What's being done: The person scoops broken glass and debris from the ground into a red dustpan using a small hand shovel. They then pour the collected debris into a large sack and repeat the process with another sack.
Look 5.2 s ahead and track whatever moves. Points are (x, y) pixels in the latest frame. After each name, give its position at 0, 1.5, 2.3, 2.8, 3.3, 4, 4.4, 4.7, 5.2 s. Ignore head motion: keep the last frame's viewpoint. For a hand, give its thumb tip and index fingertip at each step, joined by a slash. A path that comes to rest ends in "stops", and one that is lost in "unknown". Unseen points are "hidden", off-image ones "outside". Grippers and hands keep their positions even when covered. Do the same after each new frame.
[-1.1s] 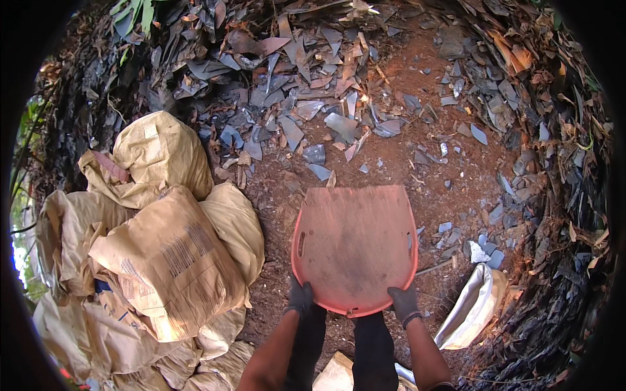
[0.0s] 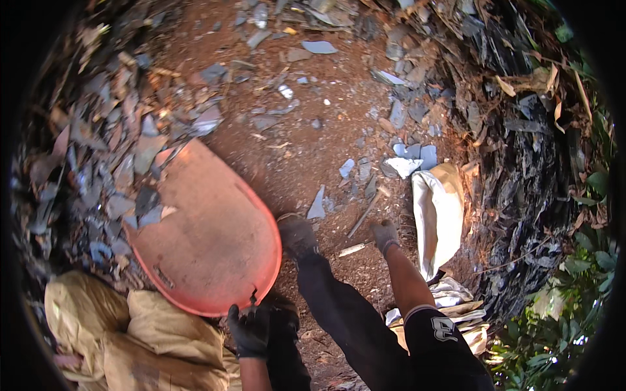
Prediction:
small hand shovel with thin shaft: (364, 215) (341, 202) (169, 2) (151, 28) (145, 79) (200, 35) (160, 78) (159, 74) (134, 131)
left hand: (232, 306)/(244, 303) (179, 279)/(149, 257) unknown
right hand: (370, 224)/(377, 221) (360, 221)/(366, 219) (159, 53)/(166, 32) (133, 73)/(150, 67) (140, 104)/(150, 90) (187, 71)/(200, 72) (151, 135)/(168, 120) (148, 125)/(159, 122) (144, 192)/(150, 178)

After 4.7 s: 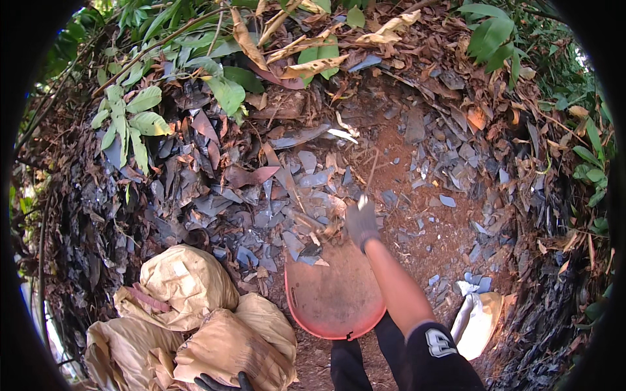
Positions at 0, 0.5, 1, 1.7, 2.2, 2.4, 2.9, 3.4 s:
small hand shovel with thin shaft: (370, 182) (340, 206) (352, 187) (350, 207) (333, 207) (343, 213) (353, 234) (350, 180)
right hand: (348, 207)/(353, 208) (327, 243)/(332, 237) (343, 206)/(356, 204) (331, 222)/(332, 225) (310, 231)/(316, 227) (328, 235)/(337, 232) (348, 261)/(358, 255) (343, 202)/(355, 196)

